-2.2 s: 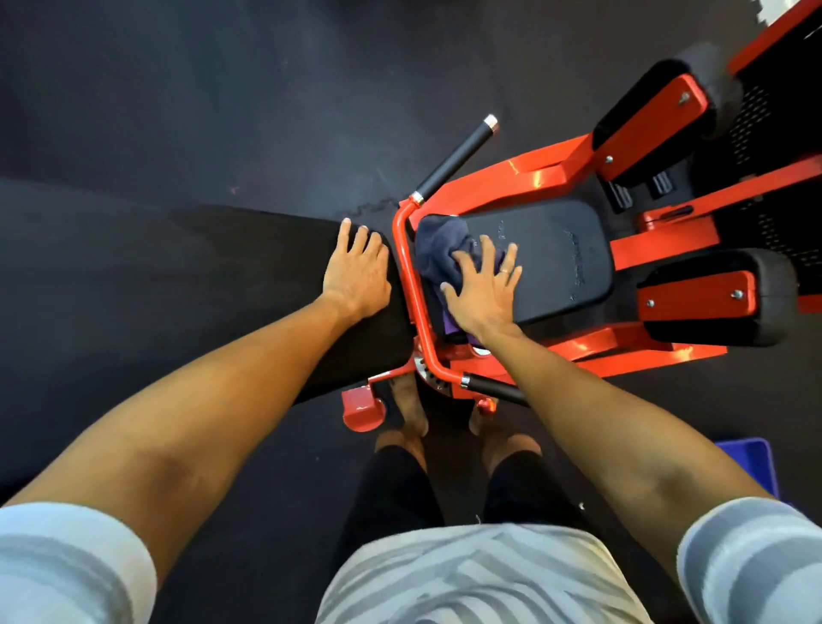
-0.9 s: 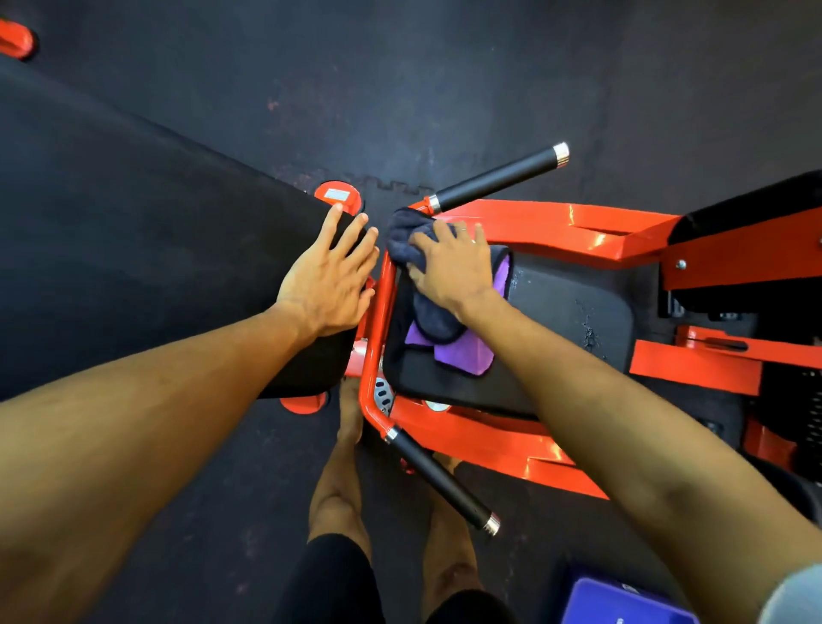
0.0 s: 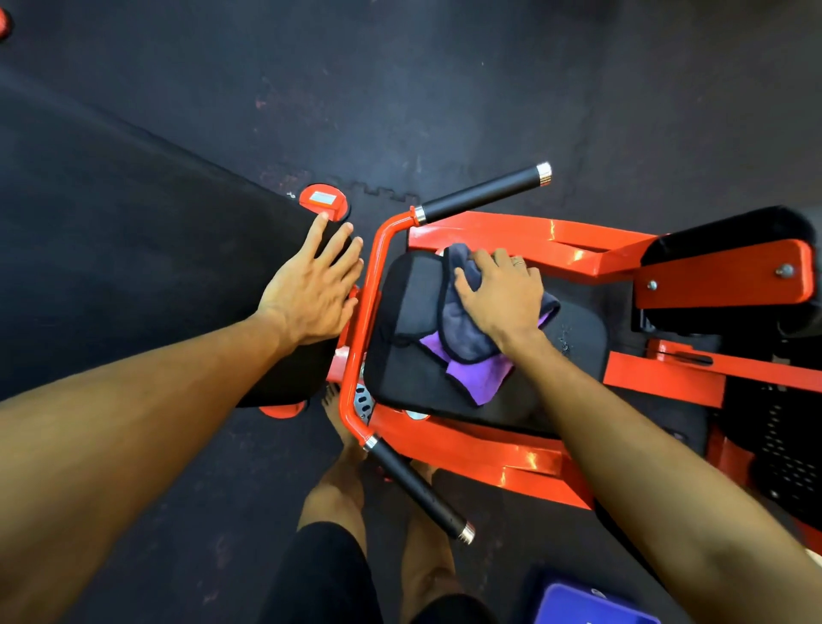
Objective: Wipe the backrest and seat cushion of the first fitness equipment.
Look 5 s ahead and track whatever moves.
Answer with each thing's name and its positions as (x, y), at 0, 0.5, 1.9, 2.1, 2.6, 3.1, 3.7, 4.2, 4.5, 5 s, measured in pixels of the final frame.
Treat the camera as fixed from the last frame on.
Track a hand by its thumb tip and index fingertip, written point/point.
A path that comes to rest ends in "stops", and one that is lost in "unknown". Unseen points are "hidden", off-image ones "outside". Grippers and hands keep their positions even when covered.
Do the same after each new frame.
grey and purple cloth: (482, 322) (452, 345) (459, 341) (441, 367) (476, 353) (478, 372) (489, 352) (493, 328) (542, 322) (535, 312)
left hand: (362, 295)/(366, 249) (366, 294)/(371, 248) (346, 365)/(361, 314) (345, 366)/(358, 315) (343, 368)/(357, 316) (350, 372)/(363, 317) (369, 373)/(372, 331) (416, 346)/(419, 307) (450, 309)/(449, 268) (454, 307)/(451, 262)
right hand: (465, 273)/(485, 266) (403, 363)/(396, 331) (391, 352)/(395, 323) (361, 387)/(366, 360) (407, 383)/(406, 339) (425, 417)/(420, 360) (426, 372)/(433, 317) (452, 334)/(453, 298) (510, 315)/(535, 289) (477, 259)/(490, 269)

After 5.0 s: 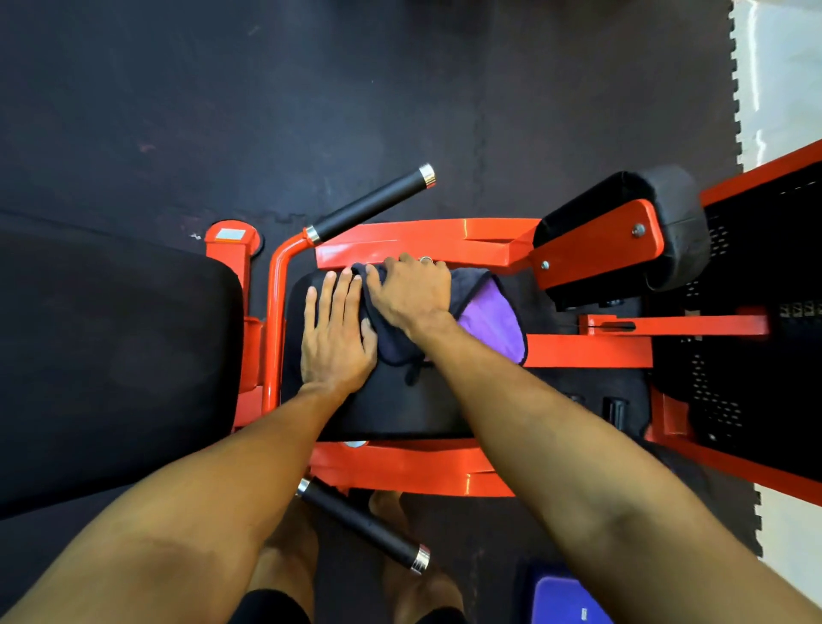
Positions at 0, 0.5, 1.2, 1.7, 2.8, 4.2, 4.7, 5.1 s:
grey and purple cloth: (443, 311) (463, 319) (445, 330) (493, 336) (506, 351) (490, 391) (451, 414) (396, 422)
left hand: (361, 322)/(349, 277) (362, 323)/(352, 277) (363, 323)/(351, 278) (395, 323)/(412, 286) (422, 323)/(425, 280) (399, 355)/(425, 321) (359, 373)/(389, 344) (355, 372)/(386, 344)
right hand: (374, 269)/(393, 277) (402, 274)/(419, 287) (394, 339)/(410, 306) (453, 307)/(473, 291) (499, 341)/(528, 346) (503, 385)/(515, 425) (462, 405)/(473, 446) (369, 410)/(380, 441)

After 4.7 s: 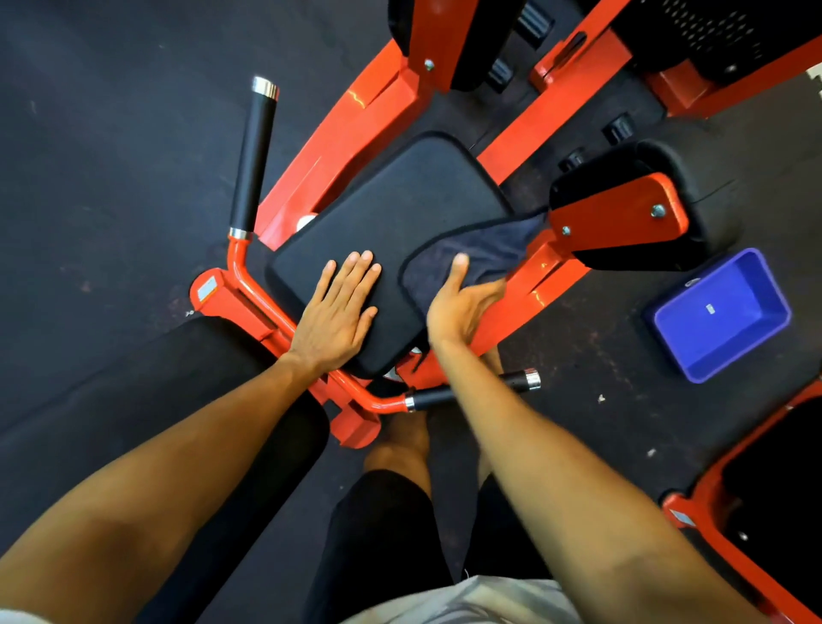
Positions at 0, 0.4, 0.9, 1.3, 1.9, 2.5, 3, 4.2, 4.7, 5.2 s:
grey and purple cloth: (465, 268) (431, 310) (445, 299) (484, 285) (645, 343) (761, 235) (721, 183) (717, 193) (659, 184) (609, 189)
black knee pad with red plate: (636, 212) (636, 212) (636, 212) (636, 212) (636, 212) (636, 212) (619, 218) (618, 213) (607, 211) (614, 224)
left hand: (369, 303)/(369, 262) (366, 305)/(367, 265) (363, 312)/(369, 267) (386, 313)/(383, 274) (493, 271)/(494, 222) (613, 223)/(624, 166) (650, 137)/(651, 116) (636, 176)/(642, 143) (637, 186)/(642, 180) (652, 221)/(595, 218)
right hand: (465, 254)/(503, 274) (402, 320)/(433, 332) (462, 264)/(506, 283) (492, 275)/(503, 280) (678, 347)/(730, 315) (784, 207)/outside (695, 174)/(719, 112) (708, 212)/(698, 147) (651, 148)/(634, 101) (594, 192)/(585, 188)

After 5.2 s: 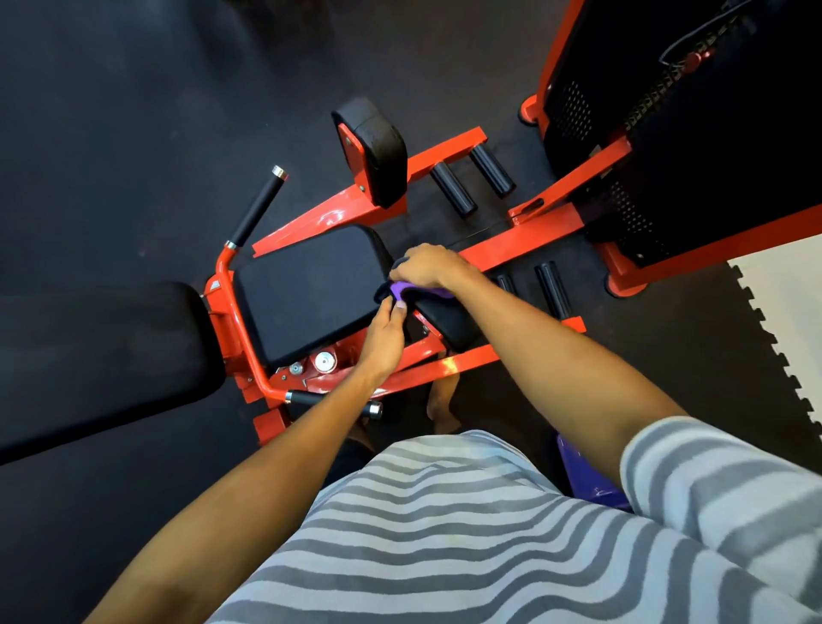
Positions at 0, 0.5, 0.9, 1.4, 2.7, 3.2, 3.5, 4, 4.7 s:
grey and purple cloth: (414, 283) (465, 289) (452, 286) (462, 304) (452, 274) (423, 271) (443, 262) (405, 193) (356, 108)
black knee pad with red plate: (439, 313) (459, 320) (459, 319) (447, 326) (442, 310) (442, 311) (443, 310) (441, 320) (441, 320)
black knee pad with red plate: (371, 153) (371, 153) (371, 153) (371, 153) (371, 153) (371, 153) (371, 153) (371, 153) (363, 137)
left hand: (405, 302)/(404, 298) (432, 318)/(414, 304) (432, 304)/(422, 297) (419, 303)/(429, 293) (415, 270)/(432, 265) (414, 271)/(431, 269) (413, 270)/(426, 270) (368, 221)/(379, 206) (344, 131)/(334, 114)
right hand: (395, 279)/(406, 280) (476, 289)/(448, 279) (450, 292)/(451, 297) (450, 315)/(470, 299) (455, 282)/(456, 282) (435, 275)/(433, 270) (458, 287)/(452, 252) (416, 207)/(427, 176) (343, 102)/(340, 86)

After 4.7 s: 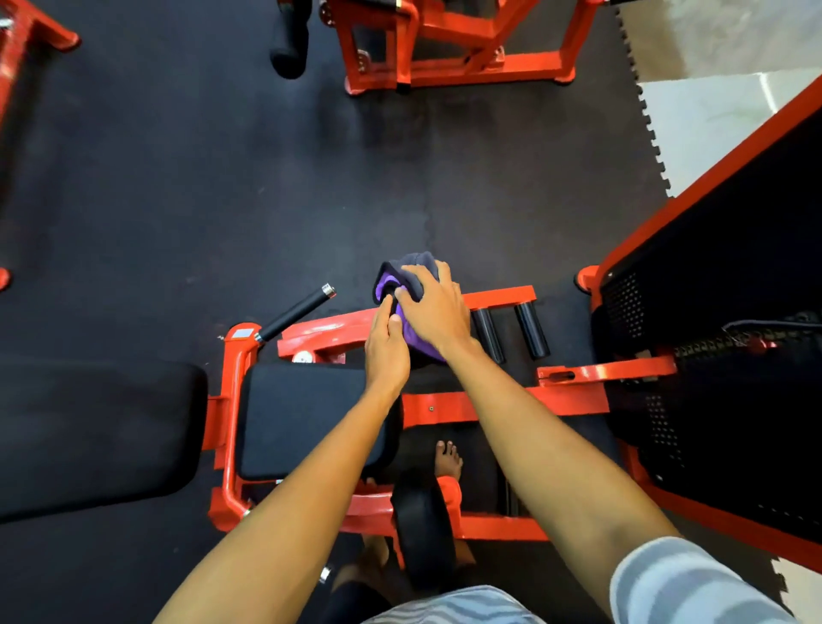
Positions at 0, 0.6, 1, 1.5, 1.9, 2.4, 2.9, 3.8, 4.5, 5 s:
grey and purple cloth: (411, 296) (412, 314) (412, 306) (428, 304) (434, 309) (436, 308) (448, 336) (405, 279) (442, 309) (452, 357)
black knee pad with red plate: (411, 309) (409, 321) (413, 333) (415, 328) (415, 327) (412, 325) (422, 334) (417, 309) (420, 318) (418, 336)
left hand: (391, 319)/(389, 295) (391, 318)/(392, 300) (397, 330)/(386, 304) (401, 334)/(389, 300) (401, 335)/(391, 300) (403, 356)/(397, 320) (411, 335)/(396, 311) (404, 293)/(404, 278) (405, 298)/(400, 281) (353, 380)/(348, 352)
right hand: (400, 290)/(404, 271) (408, 321)/(405, 295) (387, 281)/(401, 299) (429, 302)/(416, 305) (434, 310)/(424, 316) (438, 317)/(444, 309) (444, 335)/(432, 351) (416, 265)/(404, 273) (432, 305)/(436, 302) (443, 360)/(454, 331)

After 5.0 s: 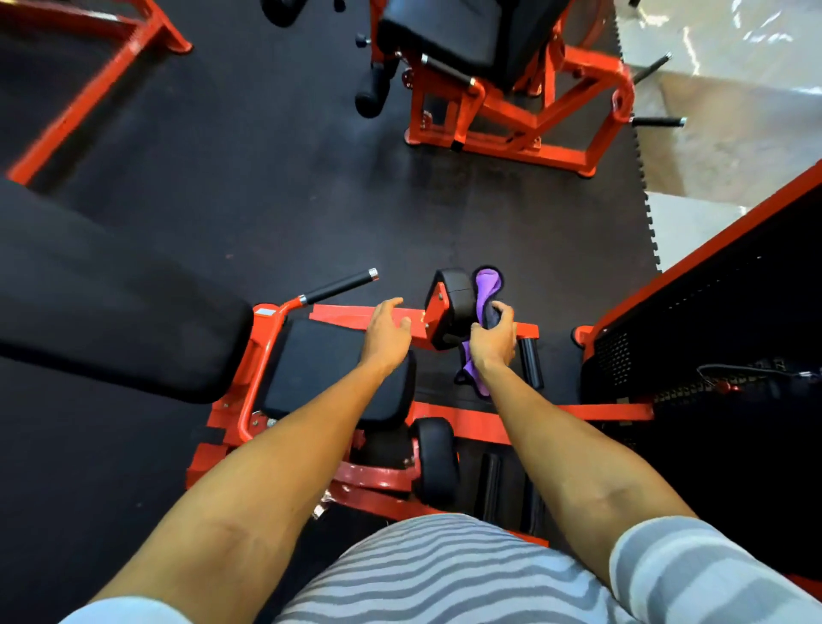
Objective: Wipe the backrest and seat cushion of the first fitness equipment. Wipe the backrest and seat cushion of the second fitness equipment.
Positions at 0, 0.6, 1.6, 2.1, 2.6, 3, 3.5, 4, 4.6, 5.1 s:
grey and purple cloth: (482, 328) (194, 428) outside outside outside outside outside outside outside outside
left hand: (402, 322)/(401, 303) (63, 437)/(70, 420) outside outside outside outside outside outside outside outside
right hand: (474, 329)/(487, 309) (208, 419)/(193, 385) outside outside outside outside outside outside outside outside

